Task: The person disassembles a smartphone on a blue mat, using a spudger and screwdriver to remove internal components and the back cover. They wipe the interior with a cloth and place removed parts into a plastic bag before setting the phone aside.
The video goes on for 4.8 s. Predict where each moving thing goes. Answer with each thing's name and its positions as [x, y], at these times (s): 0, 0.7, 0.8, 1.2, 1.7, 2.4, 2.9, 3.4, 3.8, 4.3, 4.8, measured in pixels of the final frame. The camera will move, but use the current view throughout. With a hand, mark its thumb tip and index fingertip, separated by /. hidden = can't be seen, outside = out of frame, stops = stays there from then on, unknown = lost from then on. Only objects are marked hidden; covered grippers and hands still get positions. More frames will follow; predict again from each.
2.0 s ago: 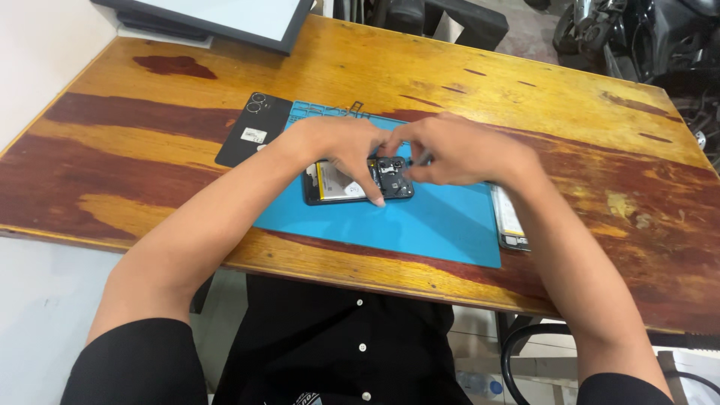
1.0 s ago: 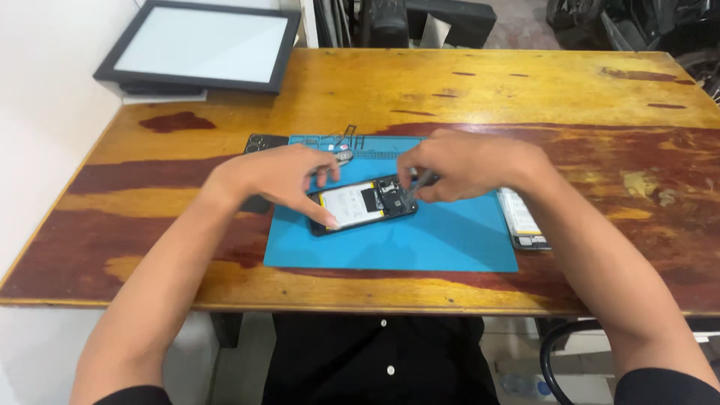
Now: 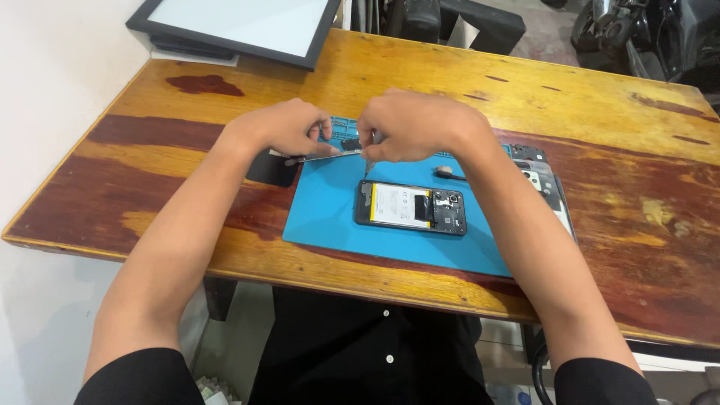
silver precision screwdriver: [372, 152] [371, 151] [369, 160] [371, 162] [372, 165] [371, 166] [437, 130] [496, 161] stops
black-handled cleaning brush: [452, 174] [452, 174] [452, 174] [452, 174] [452, 174] [452, 174] [452, 174] [452, 174] [480, 183] [502, 174] [499, 153]
left hand: [334, 161]/[320, 140] [334, 160]/[323, 140] [334, 159]/[323, 139] [333, 160]/[326, 138] [345, 191]/[349, 158] [344, 193]/[346, 160] [350, 195]/[352, 161] [389, 243]/[402, 187] [388, 236]/[399, 188] stops
right hand: [371, 155]/[375, 148] [364, 158]/[372, 153] [361, 153]/[382, 148] [362, 181]/[397, 157] [373, 173]/[392, 152] [364, 158]/[392, 149] [430, 137]/[438, 125] [502, 164]/[502, 161] [490, 183]/[486, 163] [508, 188]/[506, 162] [490, 169]/[499, 158]

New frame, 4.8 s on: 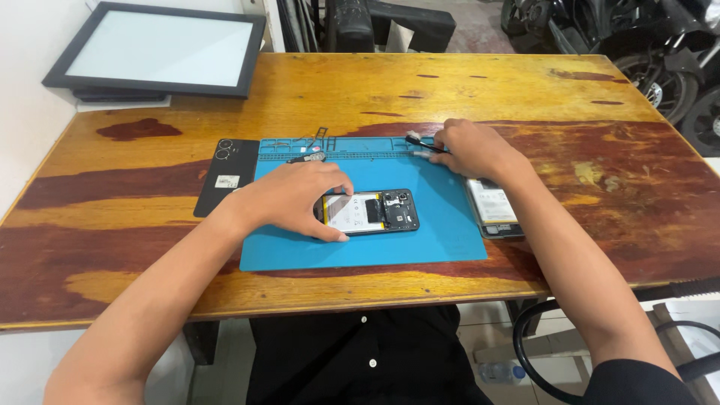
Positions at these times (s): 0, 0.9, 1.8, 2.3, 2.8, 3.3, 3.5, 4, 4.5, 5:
opened black smartphone with exposed battery: [367, 211] [363, 214] [366, 188] [359, 168] [358, 172] [354, 163] [348, 146] [309, 131] [306, 134] [317, 142]
silver precision screwdriver: [430, 155] hidden hidden hidden [452, 193] stops
black-handled cleaning brush: [431, 145] [459, 188] [431, 202] stops
left hand: [340, 242]/[344, 197] [336, 243]/[342, 198] [336, 198]/[335, 189] [329, 154]/[331, 148] [333, 157]/[333, 147] [348, 185]/[360, 132] [339, 173]/[348, 127] [315, 140]/[345, 120] [318, 150]/[344, 123] [329, 164]/[342, 138]
right hand: [430, 161]/[437, 148] [445, 179]/[472, 160] [404, 195]/[397, 191] [392, 158]/[394, 149] [384, 162]/[395, 157] [392, 127]/[387, 148] [400, 122]/[392, 133] [379, 152]/[380, 150] [378, 170]/[379, 163] [400, 139]/[407, 145]

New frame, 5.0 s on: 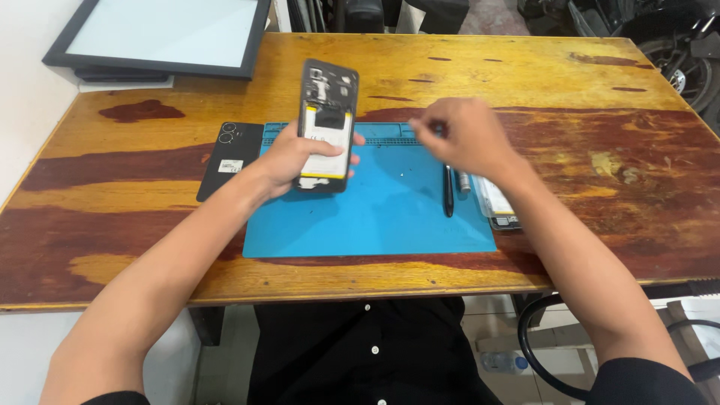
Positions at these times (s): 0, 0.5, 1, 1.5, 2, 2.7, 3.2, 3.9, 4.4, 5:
opened black smartphone with exposed battery: [327, 126] [323, 133] [322, 162] [324, 162] [324, 164] [325, 163] [326, 163] [326, 163] [326, 164] [351, 153]
silver precision screwdriver: [464, 179] [465, 171] [438, 119] [389, 158] [383, 158] [388, 160] [381, 158] [387, 160] [401, 154] [416, 115]
left hand: [340, 149]/[354, 122] [327, 144]/[340, 110] [332, 157]/[350, 149] [334, 159]/[353, 152] [334, 163]/[352, 140] [330, 165]/[353, 140] [330, 167]/[354, 143] [330, 166]/[353, 141] [331, 166]/[353, 138] [336, 176]/[348, 126]
right hand: [414, 125]/[420, 132] [460, 164]/[476, 162] [436, 123]/[438, 122] [379, 157]/[385, 156] [377, 150]/[388, 166] [366, 159]/[384, 146] [373, 153]/[387, 161] [374, 169]/[388, 149] [393, 162]/[400, 146] [406, 119]/[419, 111]

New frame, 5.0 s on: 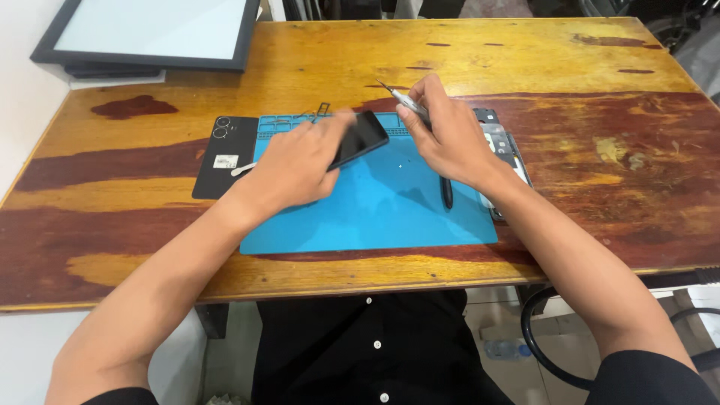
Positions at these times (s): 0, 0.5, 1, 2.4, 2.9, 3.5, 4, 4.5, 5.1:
opened black smartphone with exposed battery: [347, 145] [331, 125] [319, 136] [323, 143] [348, 161] [324, 112] [316, 121] [319, 123] [319, 117]
silver precision screwdriver: [411, 105] [409, 105] [409, 116] [406, 130] [406, 125] [410, 93] [369, 175] [353, 182] [344, 186]
left hand: [332, 170]/[343, 117] [321, 152]/[338, 90] [308, 147]/[343, 117] [323, 154]/[349, 138] [323, 179]/[366, 138] [316, 140]/[339, 94] [311, 132]/[344, 104] [321, 126]/[333, 107] [327, 121]/[324, 102]
right hand: [402, 109]/[416, 100] [399, 110]/[412, 102] [398, 120]/[405, 116] [403, 145]/[417, 113] [381, 136]/[407, 144] [409, 90]/[416, 112] [364, 184]/[363, 174] [337, 198]/[330, 178] [336, 197]/[328, 185]

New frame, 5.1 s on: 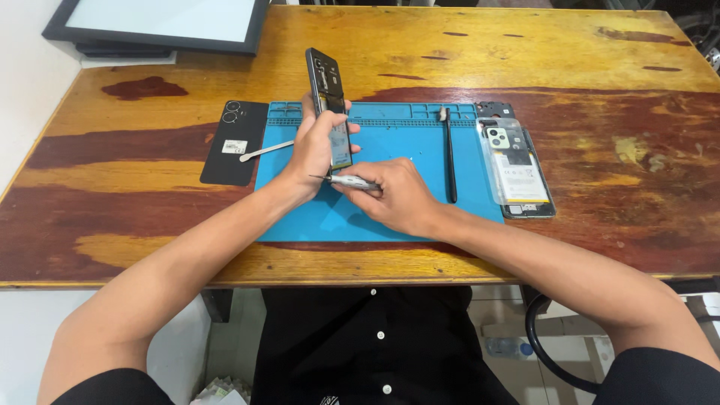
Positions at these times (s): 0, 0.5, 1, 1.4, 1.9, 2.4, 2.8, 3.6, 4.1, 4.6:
opened black smartphone with exposed battery: [330, 110] [338, 116] [319, 113] [318, 113] [322, 114] [319, 112] stops
silver precision screwdriver: [353, 181] [343, 199] [398, 143] [440, 106] [490, 82] [547, 84] [560, 119] hidden hidden hidden
left hand: [338, 114]/[335, 95] [345, 122]/[342, 88] [316, 112]/[337, 95] [322, 93]/[341, 103] stops
right hand: [345, 191]/[338, 179] [353, 203]/[347, 182] [406, 150]/[397, 139] [433, 113]/[438, 112] [476, 89]/[493, 85] [539, 94]/[552, 95] [544, 110]/[548, 99] [490, 121]/[492, 106] [492, 107]/[506, 100] [487, 146]/[515, 119]

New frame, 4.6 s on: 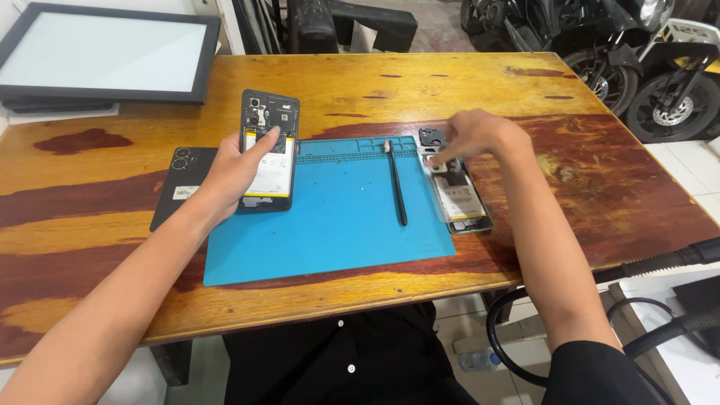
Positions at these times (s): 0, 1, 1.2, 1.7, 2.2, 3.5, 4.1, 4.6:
clear plastic sheet: [452, 187] [357, 177] [336, 158] [302, 238] [307, 224] [320, 190] [322, 162] [314, 166]
right hand: [431, 170]/[453, 143] [367, 147]/[373, 132] [371, 139]/[374, 116] [335, 248]/[309, 224] [353, 222]/[357, 220] [367, 198]/[346, 184] [369, 163]/[357, 152] [343, 169]/[334, 144]

